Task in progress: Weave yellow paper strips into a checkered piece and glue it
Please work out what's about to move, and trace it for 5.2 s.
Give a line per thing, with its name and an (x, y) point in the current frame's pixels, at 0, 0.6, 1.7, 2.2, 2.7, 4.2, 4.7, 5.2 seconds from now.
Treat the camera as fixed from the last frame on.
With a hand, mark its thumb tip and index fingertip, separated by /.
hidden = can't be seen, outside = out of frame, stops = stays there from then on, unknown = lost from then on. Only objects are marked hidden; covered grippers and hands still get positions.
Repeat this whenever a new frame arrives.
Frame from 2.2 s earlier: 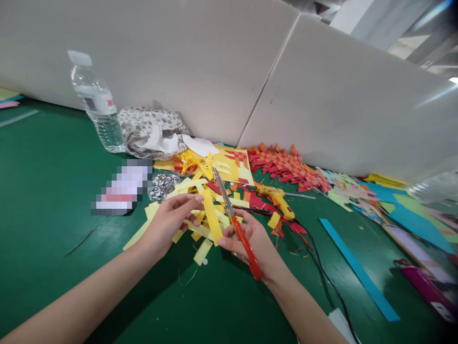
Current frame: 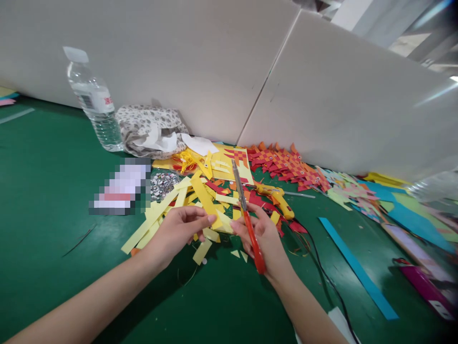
red and yellow scissors: (246, 215) (233, 232) stops
folded bright yellow paper strip: (205, 201) (198, 191) (201, 196) (201, 196) (203, 201) (208, 206) stops
left hand: (219, 220)/(210, 222) (215, 211)/(207, 216) (215, 212)/(207, 218) (215, 217)/(207, 219) (217, 220)/(209, 221) (220, 225)/(214, 228) stops
right hand: (228, 226)/(240, 206) (224, 245)/(234, 210) (224, 246)/(231, 221) (224, 245)/(231, 221) (225, 245)/(231, 220) (221, 246)/(232, 216) (222, 246)/(231, 220) (223, 245)/(232, 221)

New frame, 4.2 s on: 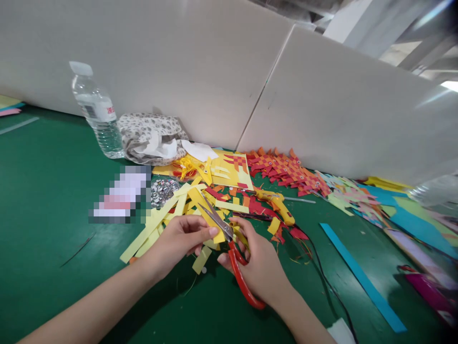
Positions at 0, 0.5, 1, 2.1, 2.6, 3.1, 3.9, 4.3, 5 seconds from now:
red and yellow scissors: (233, 242) (233, 243) (232, 242) (260, 213) stops
folded bright yellow paper strip: (207, 214) (207, 214) (206, 216) (217, 230) (223, 262) (211, 227) (221, 237) (220, 219) (223, 217)
folded pale yellow paper strip: hidden hidden hidden (230, 232) (230, 232) (231, 228) (263, 202) (275, 203) (255, 206)
left hand: (220, 233)/(213, 236) (220, 234)/(213, 235) (221, 234)/(213, 237) (225, 249)/(215, 253) (219, 237)/(216, 244) (200, 206)/(198, 211) (209, 221)/(208, 215) (203, 210)/(195, 213) (206, 215)/(197, 217)
right hand: (221, 254)/(232, 223) (221, 255)/(231, 227) (223, 254)/(231, 228) (240, 229)/(241, 223) (224, 259)/(228, 263) (233, 230)/(240, 232) (253, 221)/(248, 215) (257, 221)/(251, 216) (249, 227)/(245, 229)

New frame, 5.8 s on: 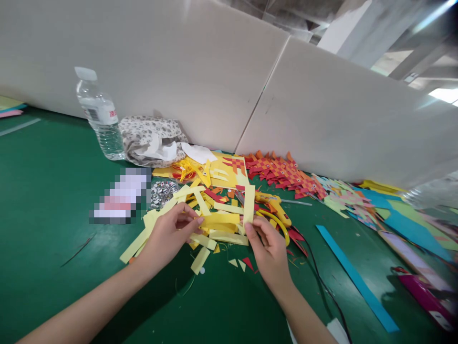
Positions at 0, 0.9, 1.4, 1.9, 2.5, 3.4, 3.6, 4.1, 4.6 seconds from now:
folded bright yellow paper strip: (220, 222) (217, 222) (229, 253) (237, 272) (238, 275) (235, 269) (234, 253) (229, 266) (230, 265)
folded pale yellow paper strip: (249, 205) (228, 230) (217, 254) (225, 269) (215, 274) (218, 270) (214, 260) (224, 237) (224, 234)
left hand: (204, 218)/(195, 222) (210, 223)/(198, 223) (217, 248)/(212, 238) (221, 263)/(215, 255) (228, 269)/(213, 258) (229, 261)/(212, 259) (224, 247)/(207, 248) (222, 253)/(215, 253) (225, 254)/(212, 252)
right hand: (246, 227)/(243, 227) (227, 248)/(220, 247) (234, 238)/(237, 217) (227, 249)/(227, 224) (245, 230)/(237, 215) (228, 239)/(226, 234) (227, 262)/(226, 221) (221, 249)/(232, 219) (224, 244)/(239, 212)

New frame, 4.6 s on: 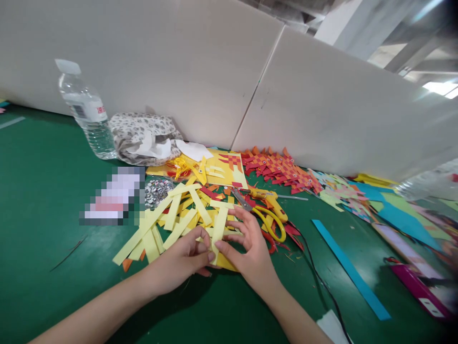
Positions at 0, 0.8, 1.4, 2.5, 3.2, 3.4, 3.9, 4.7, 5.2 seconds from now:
folded bright yellow paper strip: (225, 263) (203, 201) (220, 212) (228, 224) (223, 216) stops
folded pale yellow paper strip: (219, 232) (175, 190) (191, 200) (198, 211) (194, 213) stops
folded pale yellow paper strip: hidden (227, 228) (254, 207) (250, 209) (247, 205) (247, 205) (249, 204) (245, 205) (244, 205)
left hand: (220, 252)/(207, 250) (188, 206)/(186, 197) (199, 219)/(200, 206) (211, 236)/(209, 228) (209, 232)/(205, 224) stops
right hand: (220, 242)/(234, 209) (228, 230)/(225, 219) (253, 222)/(250, 217) (249, 218)/(252, 214) (260, 217)/(250, 214) (260, 218)/(249, 216) (261, 218)/(250, 216) (256, 217)/(247, 216) (257, 216)/(247, 217)

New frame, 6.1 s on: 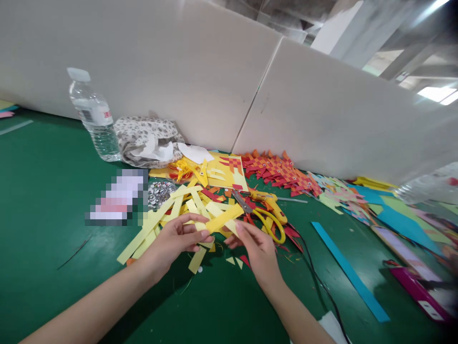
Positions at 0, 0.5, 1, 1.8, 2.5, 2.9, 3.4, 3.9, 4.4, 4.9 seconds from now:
folded bright yellow paper strip: (224, 218) (233, 231) (241, 283) (241, 283) (236, 256) (235, 237) (233, 238) (233, 241) (232, 244) (232, 247)
folded pale yellow paper strip: (195, 213) (201, 213) (215, 244) (215, 245) (209, 234) (201, 214) (200, 215) (201, 217) stops
folded pale yellow paper strip: (224, 218) (216, 226) (225, 266) (226, 248) (219, 233) (212, 216) (212, 215) (211, 218) (210, 220) (210, 221)
left hand: (212, 231)/(206, 223) (218, 243)/(208, 238) (224, 283)/(215, 273) (221, 284)/(207, 272) (220, 268)/(225, 259) (217, 245)/(220, 241) (216, 242)/(219, 239) (216, 244)/(220, 237) (217, 245)/(218, 241) (216, 244)/(216, 240)
right hand: (237, 225)/(228, 224) (219, 246)/(214, 233) (222, 256)/(226, 257) (221, 252)/(224, 241) (238, 221)/(239, 219) (224, 238)/(229, 232) (225, 236)/(231, 225) (221, 247)/(227, 225) (220, 250)/(224, 224) (221, 250)/(223, 220)

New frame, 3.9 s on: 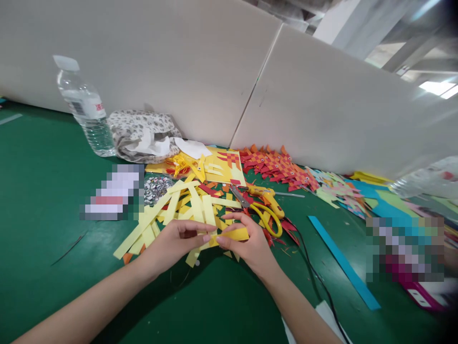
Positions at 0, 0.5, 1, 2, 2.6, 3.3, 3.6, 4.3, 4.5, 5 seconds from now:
folded bright yellow paper strip: (230, 235) (229, 237) (229, 241) (229, 258) (210, 215) (214, 206) (216, 207) (215, 206) (215, 207) (222, 219)
folded pale yellow paper strip: (198, 211) (196, 213) (197, 214) (211, 226) (184, 196) (180, 195) (182, 195) (183, 196) (183, 196) (191, 200)
folded pale yellow paper strip: (208, 212) (207, 214) (207, 216) (222, 226) (192, 193) (189, 193) (191, 192) (191, 193) (191, 194) (200, 198)
folded pale yellow paper strip: hidden hidden hidden hidden hidden hidden hidden (223, 195) (229, 196) (228, 203)
left hand: (213, 238)/(217, 231) (214, 239)/(215, 235) (213, 238)/(213, 234) (212, 253)/(193, 240) (201, 216)/(177, 220) (199, 215)/(178, 215) (201, 216)/(180, 215) (199, 214)/(180, 214) (201, 217)/(182, 213) (208, 224)/(207, 218)
right hand: (218, 240)/(224, 219) (216, 244)/(221, 218) (218, 244)/(220, 214) (219, 243)/(227, 217) (226, 224)/(222, 219) (216, 224)/(215, 212) (211, 227)/(210, 216) (235, 211)/(238, 209) (241, 208)/(247, 206) (248, 208)/(250, 202)

